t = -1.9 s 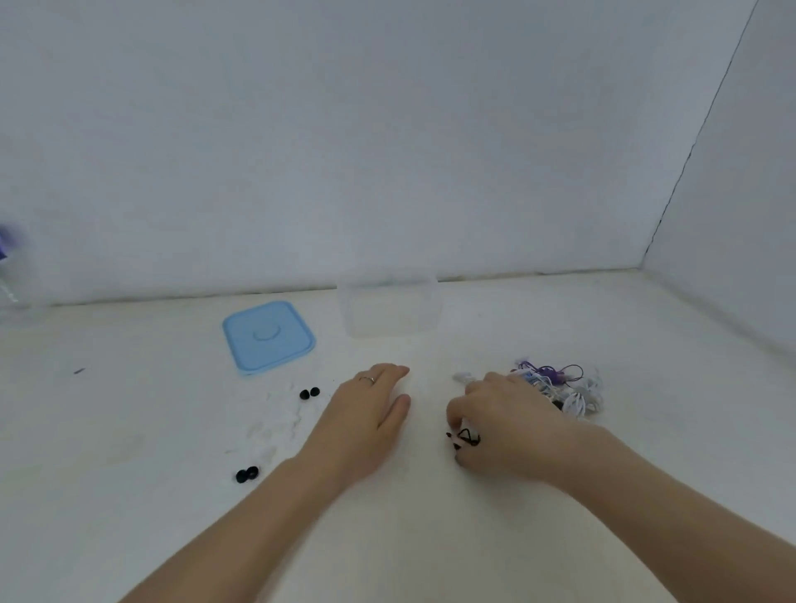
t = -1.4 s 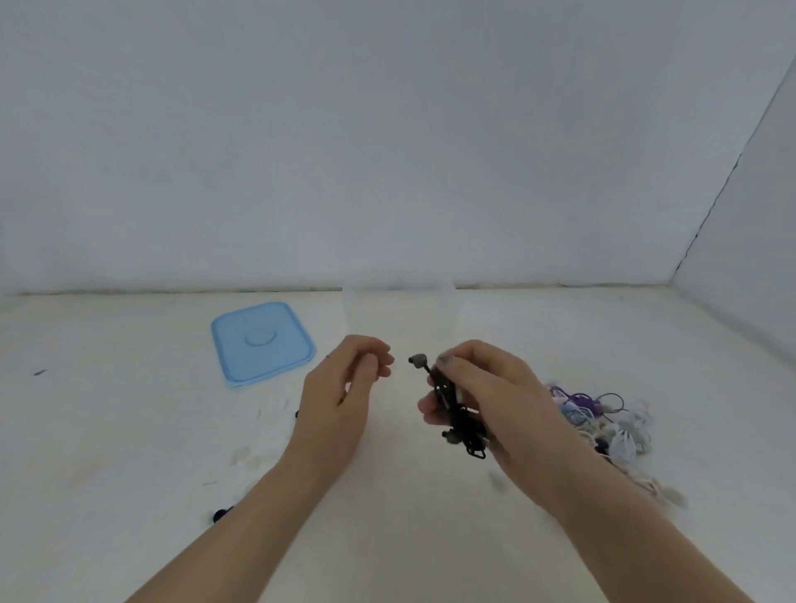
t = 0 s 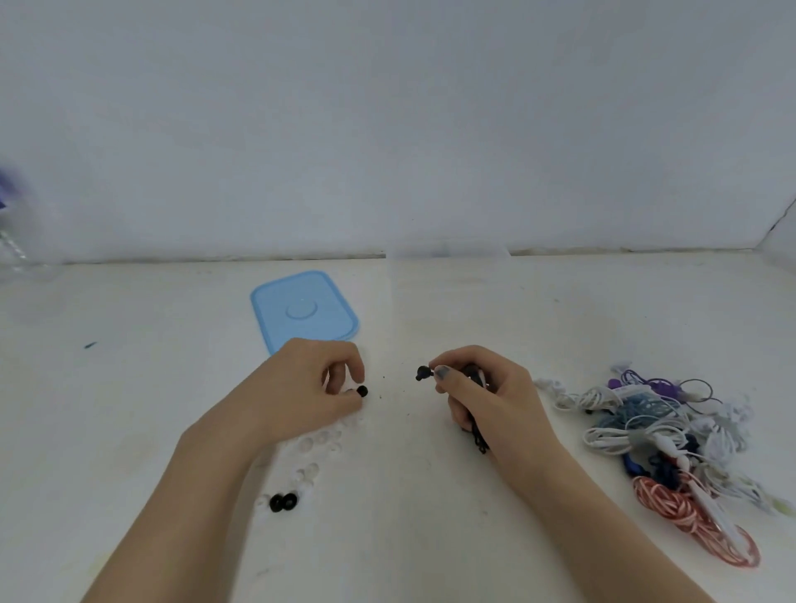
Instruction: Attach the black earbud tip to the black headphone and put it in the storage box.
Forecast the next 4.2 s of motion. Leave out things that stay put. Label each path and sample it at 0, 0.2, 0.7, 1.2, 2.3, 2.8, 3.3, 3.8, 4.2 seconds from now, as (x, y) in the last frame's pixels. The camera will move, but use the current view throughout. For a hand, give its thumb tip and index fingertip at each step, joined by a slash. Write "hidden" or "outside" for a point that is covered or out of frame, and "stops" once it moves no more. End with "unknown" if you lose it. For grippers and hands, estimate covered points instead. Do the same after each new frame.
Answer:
black wired earphones: (474, 400) (475, 402) (477, 403) (473, 402) (479, 415) (491, 420) stops
black earbud tip: (362, 390) (362, 393) (380, 375) (419, 379) (426, 372) (436, 376) (439, 373) (442, 367) (444, 368)
left hand: (353, 393)/(359, 387) (357, 393)/(359, 393) (375, 380)/(386, 378) (416, 388)/(418, 381) (420, 377)/(432, 369) (425, 385)/(435, 372) (425, 382)/(432, 366) (432, 373)/(434, 362) (439, 375)/(434, 365)
right hand: (442, 371)/(435, 373) (448, 374)/(432, 358) (446, 366)/(433, 362) (438, 372)/(432, 370) (440, 372)/(436, 373) (443, 376)/(458, 378) (447, 373)/(461, 378) (450, 366)/(458, 365) (445, 367)/(439, 368)

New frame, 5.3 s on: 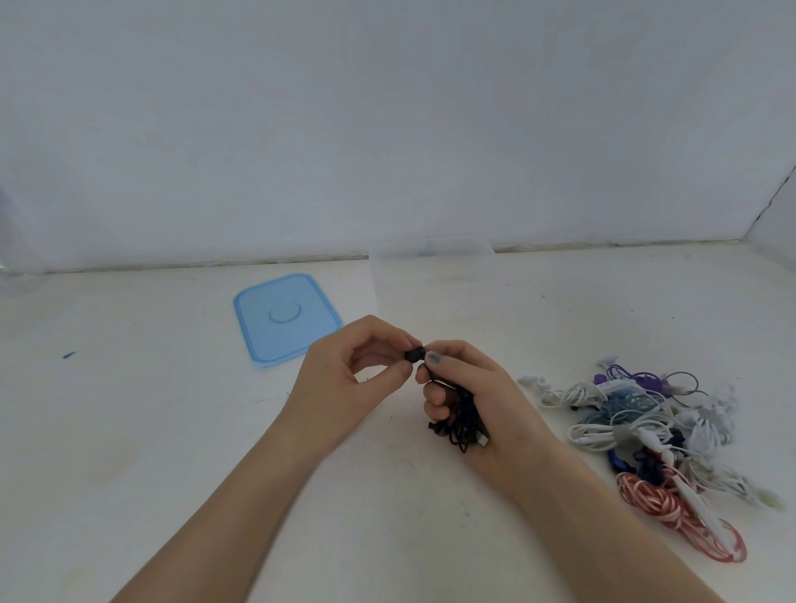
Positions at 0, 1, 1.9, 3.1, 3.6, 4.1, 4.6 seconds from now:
black wired earphones: (460, 414) (456, 414) (460, 417) (477, 421) (461, 424) (460, 426) (464, 431)
black earbud tip: (412, 356) (410, 360) (418, 359) (447, 348) (437, 349) (431, 355) (428, 356)
left hand: (402, 365)/(408, 351) (405, 369)/(403, 356) (417, 362)/(410, 357) (438, 355)/(444, 355) (430, 356)/(438, 355) (428, 362)/(427, 352) (427, 349)/(427, 357)
right hand: (424, 361)/(420, 357) (423, 359)/(431, 376) (426, 354)/(437, 371) (446, 348)/(433, 348) (439, 346)/(433, 358) (437, 350)/(437, 371) (434, 349)/(440, 370)

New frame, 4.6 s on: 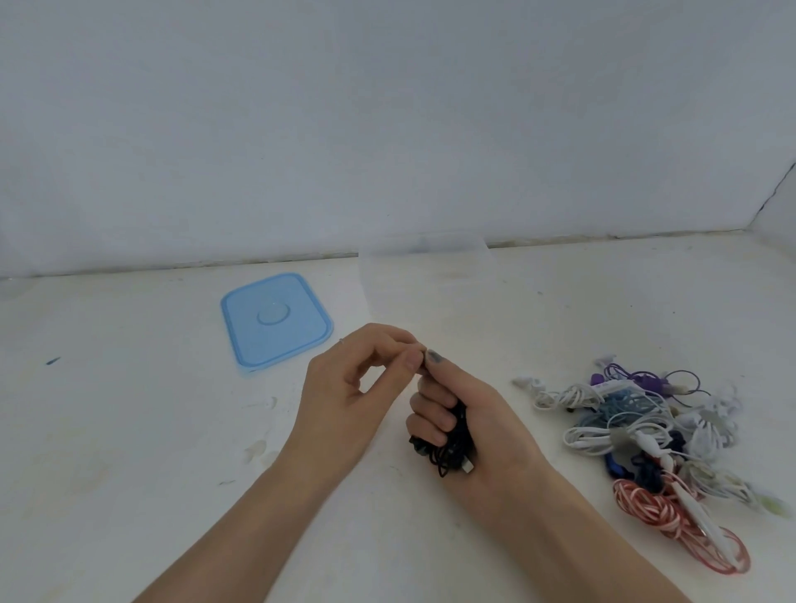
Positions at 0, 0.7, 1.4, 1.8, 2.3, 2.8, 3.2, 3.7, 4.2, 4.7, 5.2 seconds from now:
black wired earphones: (453, 439) (451, 446) (457, 434) (468, 397) (439, 385) (414, 367) (405, 353) (405, 374) (403, 376) (417, 376) (420, 400)
black earbud tip: (415, 360) (410, 362) (405, 356) (428, 330) (418, 337) hidden hidden hidden hidden hidden hidden
black earbud tip: hidden hidden hidden hidden hidden hidden hidden hidden (381, 362) (400, 367) (403, 365)
left hand: (414, 353)/(414, 361) (407, 368)/(409, 363) (406, 362)/(410, 348) (373, 341)/(371, 336) (443, 427)/(425, 384) (383, 363)/(390, 360) (378, 351)/(379, 354) (349, 393)/(358, 383) (376, 367)/(385, 365) (399, 377)/(402, 365) (398, 376)/(401, 362)
right hand: (422, 352)/(426, 375) (416, 360)/(424, 377) (422, 353)/(425, 376) (444, 339)/(423, 340) (452, 335)/(415, 342) (430, 366)/(437, 325) (414, 387)/(426, 327) (431, 373)/(409, 354) (417, 377)/(413, 360) (418, 373)/(412, 361) (436, 353)/(421, 329)

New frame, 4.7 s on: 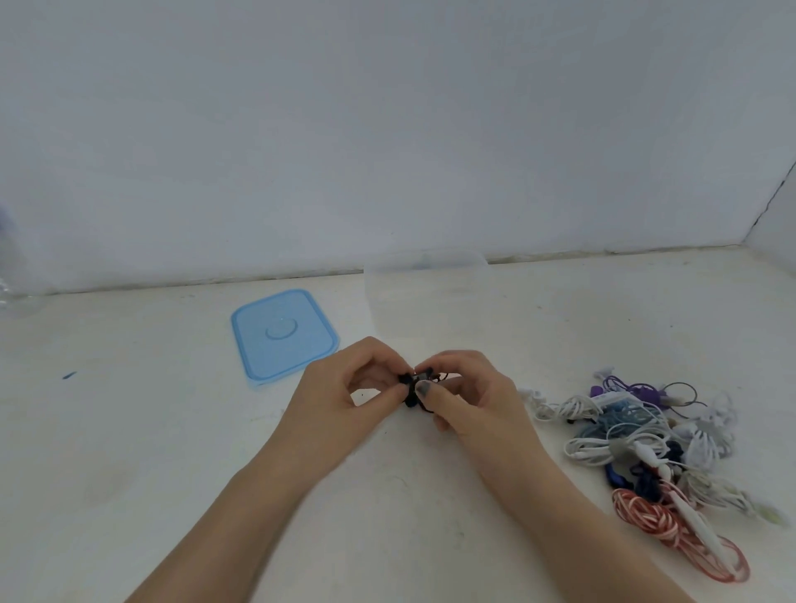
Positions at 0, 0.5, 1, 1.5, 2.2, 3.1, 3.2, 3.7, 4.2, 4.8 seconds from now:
black wired earphones: (420, 388) (424, 412) (427, 421) (427, 425) (427, 427) (428, 432) (428, 432) (435, 435) stops
black earbud tip: (404, 379) (407, 377) (410, 377) (409, 377) (412, 377) (413, 377) (414, 378) (418, 377) (427, 369) (427, 366)
left hand: (403, 389)/(407, 377) (402, 388)/(406, 374) (404, 386)/(412, 373) (402, 389)/(408, 371) (405, 385)/(413, 374) (410, 380)/(410, 375) (409, 380)/(404, 375) (419, 380)/(410, 376) (420, 369)/(417, 368) (421, 376)/(421, 374)
right hand: (422, 385)/(415, 373) (439, 366)/(424, 342) (432, 373)/(428, 369) (429, 372)/(418, 367) (432, 373)/(430, 374) (427, 376)/(435, 390) (425, 378)/(433, 391) (429, 378)/(439, 392) (435, 374)/(440, 388) (435, 371)/(438, 387)

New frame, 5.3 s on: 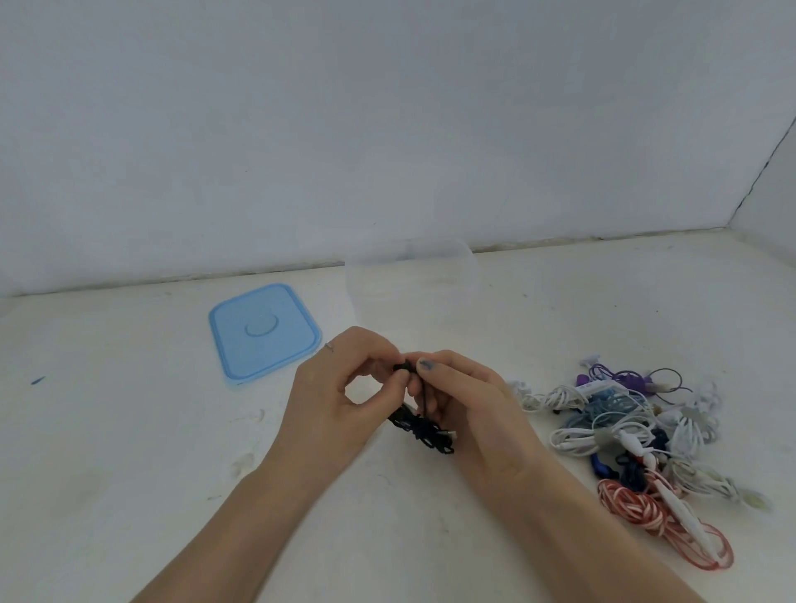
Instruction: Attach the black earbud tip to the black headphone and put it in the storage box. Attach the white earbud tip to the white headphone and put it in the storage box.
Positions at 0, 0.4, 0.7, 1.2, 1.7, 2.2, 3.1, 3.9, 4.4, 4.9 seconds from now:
black wired earphones: (422, 424) (419, 420) (409, 418) (414, 411) (432, 410) (406, 306) hidden (374, 287) stops
white wired earphones: (550, 398) (550, 398) (550, 398) (550, 398) (550, 398) (550, 398) (550, 398) (497, 350) (416, 394) (372, 368)
left hand: (397, 374)/(399, 369) (396, 368)/(394, 378) (395, 364)/(391, 373) (364, 377)/(393, 362) (381, 428)/(396, 377) (362, 312)/(359, 283) (381, 263)/(374, 235) (476, 390)/(476, 329) (364, 342)/(386, 339) (300, 362)/(317, 363)
right hand: (416, 367)/(398, 370) (416, 366)/(400, 370) (409, 369)/(392, 367) (423, 366)/(415, 360) (420, 432)/(401, 388) (405, 300)/(406, 278) (470, 239)/(452, 231) (521, 351)/(510, 351) (396, 357)/(384, 364) (370, 354)/(358, 353)

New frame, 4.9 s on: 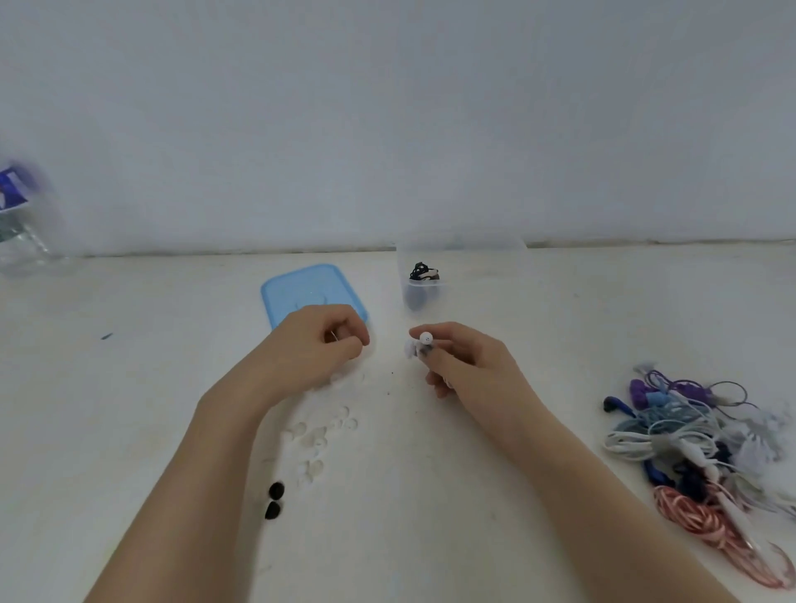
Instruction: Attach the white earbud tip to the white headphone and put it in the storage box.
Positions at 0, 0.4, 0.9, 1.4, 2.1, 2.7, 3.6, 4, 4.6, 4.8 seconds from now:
white wired earphones: (429, 354) (436, 361) (459, 383) (457, 375) (469, 376) (481, 373) stops
white earbud tip: hidden (365, 381) (418, 353) (422, 350) (430, 344) (437, 344) (439, 346) (444, 337) (445, 335) (443, 346)
left hand: (351, 342)/(368, 345) (361, 382)/(369, 378) (419, 359)/(424, 353) (417, 362)/(428, 352) (433, 345)/(435, 342) (433, 348)/(440, 336) (439, 347)/(437, 342) (441, 343)/(440, 330) (373, 310)/(386, 315) (332, 359)/(333, 362)
right hand: (422, 341)/(410, 338) (433, 351)/(423, 352) (444, 346)/(430, 337) (435, 343)/(433, 343) (444, 341)/(444, 350) (445, 341)/(452, 351) (447, 343)/(442, 357) (451, 333)/(448, 350) (449, 335)/(433, 333) (452, 337)/(430, 345)

